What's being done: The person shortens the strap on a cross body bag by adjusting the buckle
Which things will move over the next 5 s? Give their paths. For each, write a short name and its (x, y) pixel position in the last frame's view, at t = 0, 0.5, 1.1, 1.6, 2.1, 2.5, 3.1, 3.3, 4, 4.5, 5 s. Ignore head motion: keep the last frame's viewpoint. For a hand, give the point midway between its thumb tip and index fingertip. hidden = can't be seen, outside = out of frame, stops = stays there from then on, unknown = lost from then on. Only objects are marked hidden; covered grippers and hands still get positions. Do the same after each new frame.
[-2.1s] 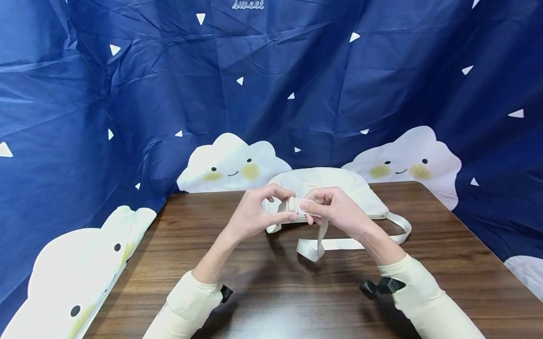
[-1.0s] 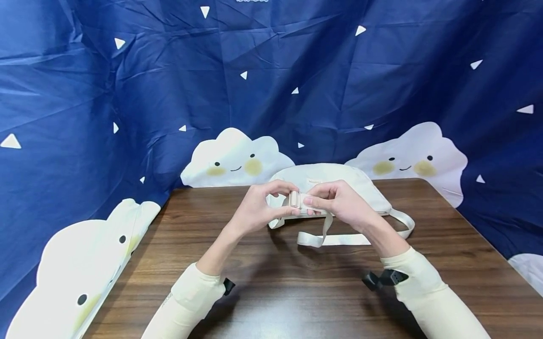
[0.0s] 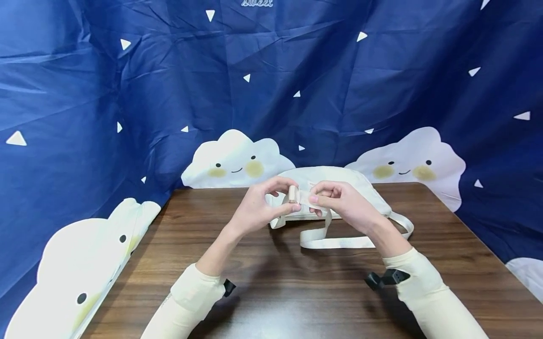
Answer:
right hand: (316, 200) (315, 201) (312, 203) (311, 199) (313, 197) (317, 195) (314, 199) (312, 199) (314, 191) (319, 192) (327, 185)

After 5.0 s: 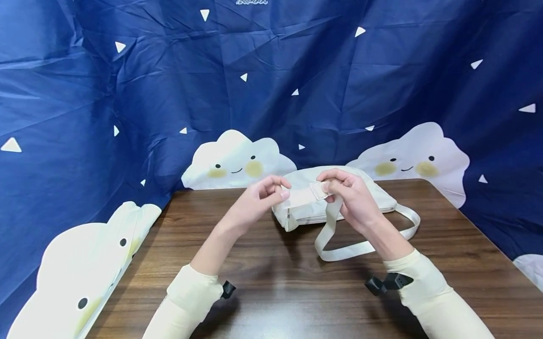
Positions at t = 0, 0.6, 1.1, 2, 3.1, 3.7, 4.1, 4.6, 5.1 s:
left hand: (296, 192) (301, 199) (310, 205) (311, 207) (310, 205) (313, 209) (313, 205) stops
right hand: (326, 185) (320, 195) (318, 198) (315, 199) (321, 198) (318, 201) (320, 196) stops

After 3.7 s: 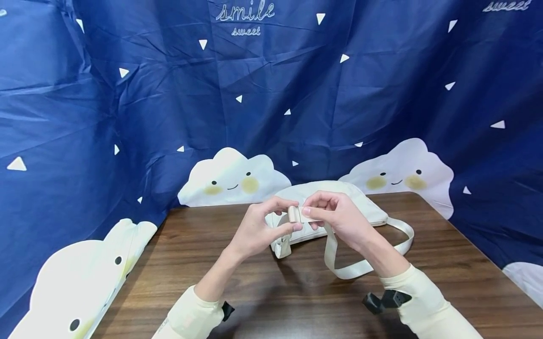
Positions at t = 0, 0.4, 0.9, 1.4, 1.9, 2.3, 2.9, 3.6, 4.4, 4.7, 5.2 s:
left hand: (305, 218) (304, 214) (306, 215) (305, 213) (304, 213) (307, 217) (309, 217) (303, 212) (300, 216) (296, 214) (289, 213)
right hand: (309, 211) (312, 206) (312, 207) (311, 207) (313, 210) (310, 215) (306, 219) (316, 210) (328, 205) (333, 203) (335, 201)

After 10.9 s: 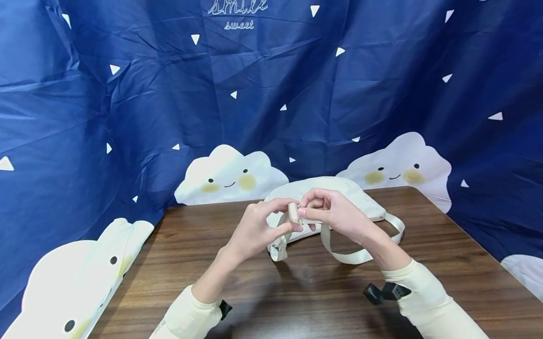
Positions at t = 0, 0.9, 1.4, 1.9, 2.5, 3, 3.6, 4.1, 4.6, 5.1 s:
left hand: (306, 218) (306, 220) (301, 213) (299, 215) (284, 220) (293, 211) (298, 213) (299, 213) (297, 210) (291, 206)
right hand: (306, 212) (311, 205) (308, 207) (311, 200) (322, 193) (310, 200) (310, 208) (309, 208) (307, 207) (313, 209)

